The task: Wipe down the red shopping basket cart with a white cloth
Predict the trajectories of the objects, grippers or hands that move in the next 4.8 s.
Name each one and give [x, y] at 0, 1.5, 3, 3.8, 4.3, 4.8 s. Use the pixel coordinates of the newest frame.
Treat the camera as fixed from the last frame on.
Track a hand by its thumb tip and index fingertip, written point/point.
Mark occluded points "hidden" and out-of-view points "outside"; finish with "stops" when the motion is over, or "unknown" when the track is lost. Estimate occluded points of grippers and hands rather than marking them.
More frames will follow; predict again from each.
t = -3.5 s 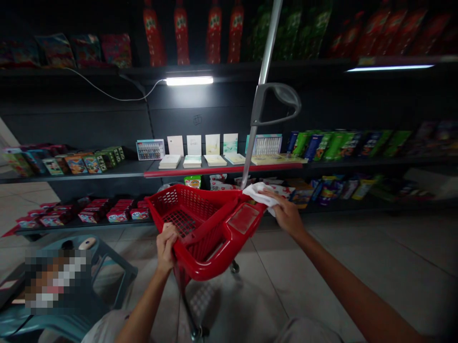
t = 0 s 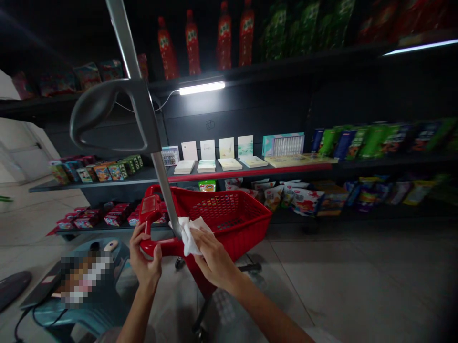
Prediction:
red shopping basket cart: [211, 221] [222, 218] [225, 214] [224, 213] stops
white cloth: [192, 233] [275, 213] [194, 234] [286, 226] [248, 235] [208, 244]
left hand: [158, 242]/[149, 239] [185, 220]/[176, 217] [187, 216]/[184, 213] [192, 212]/[183, 209] stops
right hand: [198, 255]/[184, 232] [276, 224]/[275, 210] [196, 255]/[188, 239] [295, 231]/[293, 230] unknown

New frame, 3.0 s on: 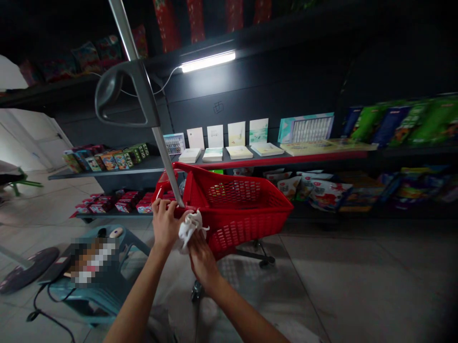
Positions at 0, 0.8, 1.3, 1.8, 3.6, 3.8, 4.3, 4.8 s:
white cloth: [191, 229] [297, 224] [252, 231] [206, 239] hidden [193, 244] [256, 220] [282, 203]
left hand: [183, 211]/[180, 206] [188, 206]/[179, 202] [191, 205]/[183, 204] [191, 205]/[182, 203] [193, 207]/[183, 204] [193, 208]/[183, 204] [191, 208]/[181, 203] [182, 207]/[173, 203]
right hand: [193, 249]/[184, 233] [309, 231]/[307, 228] unknown

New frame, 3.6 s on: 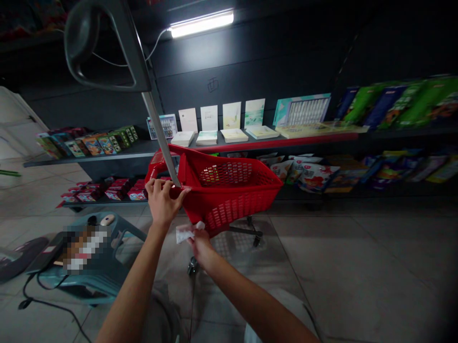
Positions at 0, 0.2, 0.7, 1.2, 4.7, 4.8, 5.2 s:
red shopping basket cart: [218, 191] [220, 189] [218, 193] [213, 192] [191, 204] [192, 205] [197, 208]
white cloth: hidden [188, 227] [251, 201] [278, 183] [269, 204] [268, 204] [262, 202]
left hand: [187, 190]/[176, 188] [188, 191]/[177, 188] [185, 192]/[174, 187] [176, 190]/[166, 186] [238, 225]/[234, 224] [237, 227]/[233, 226] [236, 240]/[228, 242]

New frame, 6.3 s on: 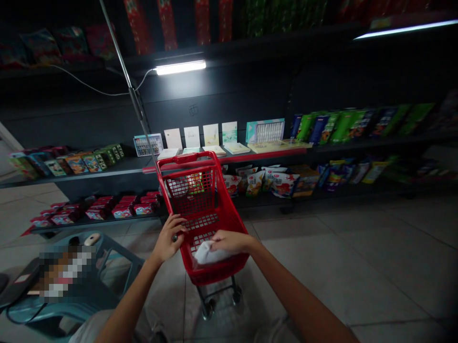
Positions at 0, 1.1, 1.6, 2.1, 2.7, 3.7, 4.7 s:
red shopping basket cart: [202, 217] [204, 221] [203, 221] [202, 229] [205, 231] [203, 223] [202, 221]
white cloth: [210, 253] hidden [200, 253] [207, 217] [213, 184] [194, 198] [201, 200]
left hand: [182, 235]/[188, 234] [176, 223]/[182, 215] [177, 217]/[181, 211] [178, 216]/[180, 206] [179, 227]/[180, 207] [179, 224]/[181, 206] [179, 223]/[183, 205]

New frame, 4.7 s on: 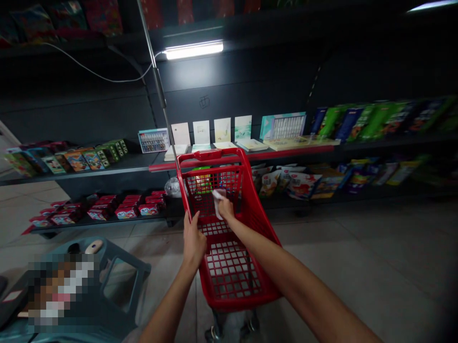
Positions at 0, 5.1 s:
red shopping basket cart: [225, 232] [218, 219]
left hand: [197, 233]/[200, 211] [192, 224]/[191, 209]

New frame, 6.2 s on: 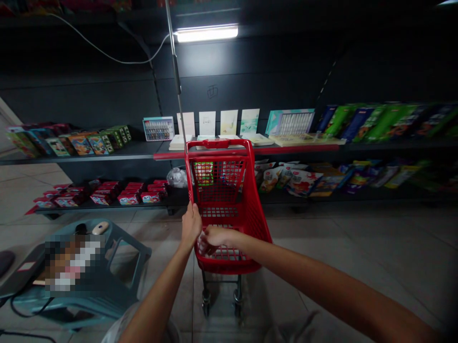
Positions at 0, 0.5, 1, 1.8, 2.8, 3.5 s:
white cloth: [204, 243] [211, 249] [220, 250] [243, 238] hidden hidden
left hand: [195, 204]/[196, 199] [197, 204]/[197, 200] [201, 208]/[198, 199] [194, 211]/[195, 198] [254, 263]/[246, 258] [235, 263]/[229, 272]
right hand: [201, 240]/[202, 249] [226, 254]/[231, 256] [224, 251]/[228, 255] [245, 230]/[244, 231] [248, 268]/[246, 265] unknown

